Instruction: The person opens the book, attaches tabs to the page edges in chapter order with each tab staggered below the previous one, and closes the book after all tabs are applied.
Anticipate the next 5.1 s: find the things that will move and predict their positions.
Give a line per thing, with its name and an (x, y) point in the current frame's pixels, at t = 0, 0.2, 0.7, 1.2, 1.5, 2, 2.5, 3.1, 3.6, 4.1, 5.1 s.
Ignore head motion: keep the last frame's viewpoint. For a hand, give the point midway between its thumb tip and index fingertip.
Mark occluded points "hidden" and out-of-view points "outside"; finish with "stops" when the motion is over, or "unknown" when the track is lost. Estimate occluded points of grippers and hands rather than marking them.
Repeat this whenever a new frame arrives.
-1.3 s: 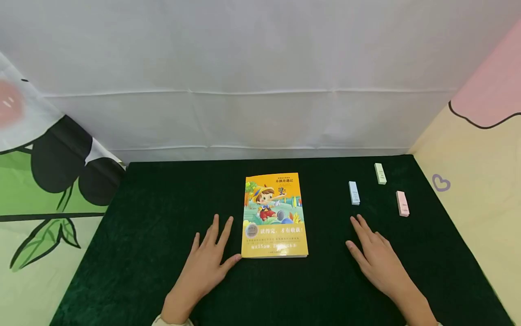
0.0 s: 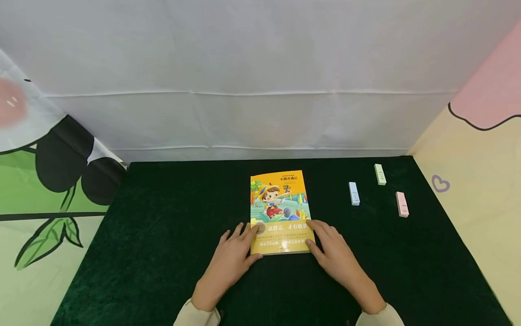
yellow children's book: (280, 213) (280, 213) (280, 211) (279, 211) (278, 211) (277, 211) (274, 210) (255, 209) (252, 211) stops
left hand: (255, 240) (255, 239) (257, 219) (268, 189) (270, 180) (261, 178) (235, 177) (202, 187) (191, 194) (198, 207) (209, 210)
right hand: (298, 231) (298, 230) (299, 218) (285, 214) (276, 213) (283, 204) (301, 199) (298, 203) (295, 200) (291, 196) (268, 201)

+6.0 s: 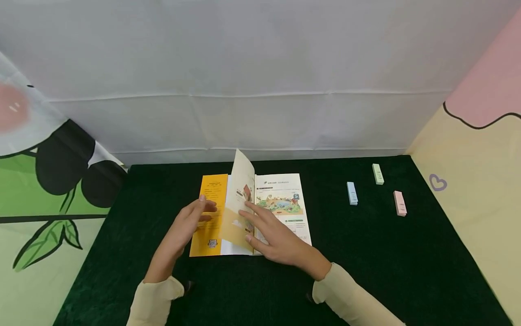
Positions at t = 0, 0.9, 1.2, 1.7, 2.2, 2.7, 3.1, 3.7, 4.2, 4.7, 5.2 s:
left hand: (204, 201) (202, 216) (199, 219) (198, 222) (205, 214) (210, 217) (214, 213) (231, 213) (253, 208) (266, 197) (261, 197)
right hand: (235, 224) (254, 215) (276, 210) (293, 210) (294, 213) (294, 210) (287, 206) (278, 206) (272, 205) (266, 207) (269, 203)

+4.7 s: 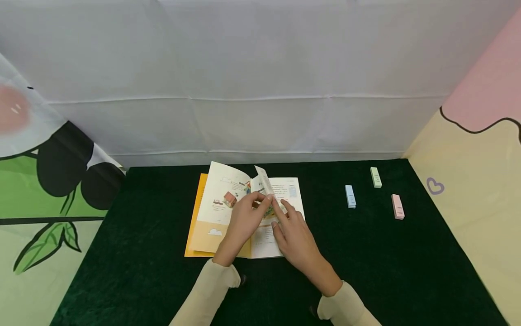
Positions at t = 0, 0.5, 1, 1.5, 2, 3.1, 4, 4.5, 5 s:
left hand: (264, 199) (259, 199) (237, 198) (220, 199) (206, 198) (214, 196) (248, 212) (257, 221) (258, 222)
right hand: (265, 210) (267, 205) (285, 201) (295, 205) (251, 227) (230, 242) (255, 230) (300, 208) (336, 203)

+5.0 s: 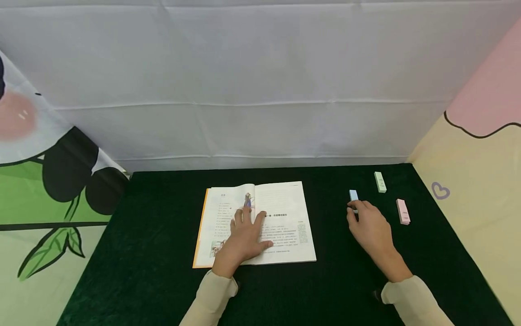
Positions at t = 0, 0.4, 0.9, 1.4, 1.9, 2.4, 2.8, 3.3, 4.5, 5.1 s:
pink sticky tab pad: (403, 212) (403, 212) (401, 212) (401, 210) (387, 205) (352, 205) (323, 209) (294, 217) (279, 228) (278, 228)
right hand: (341, 207) (364, 208) (392, 211) (392, 210) (380, 205) (347, 205) (318, 209) (288, 217) (271, 227) (268, 226)

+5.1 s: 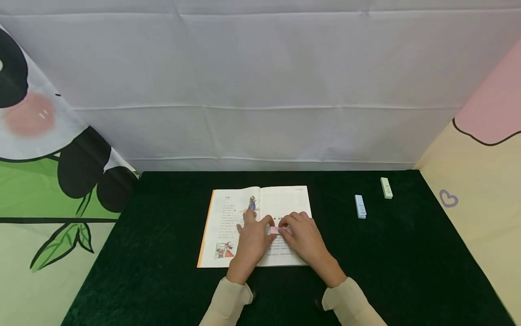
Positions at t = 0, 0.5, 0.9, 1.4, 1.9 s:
single pink index tab: hidden (286, 227) (296, 215) (305, 197) (305, 190)
right hand: (272, 228) (277, 228) (287, 213) (295, 194) (296, 187)

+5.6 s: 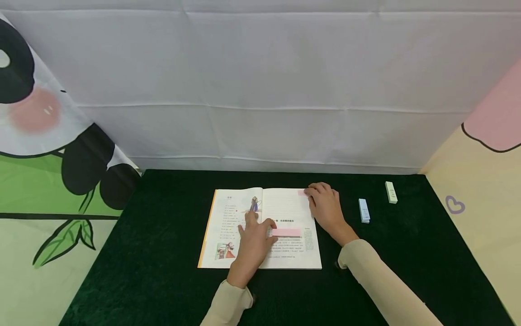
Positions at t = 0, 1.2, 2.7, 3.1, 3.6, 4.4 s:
pink sticky tab pad: (286, 233) (286, 232) (259, 210) (245, 206) (207, 202) (163, 215)
left hand: (269, 233) (269, 233) (243, 211) (229, 209) (191, 207) (145, 220)
right hand: (299, 193) (292, 220) (249, 241) stops

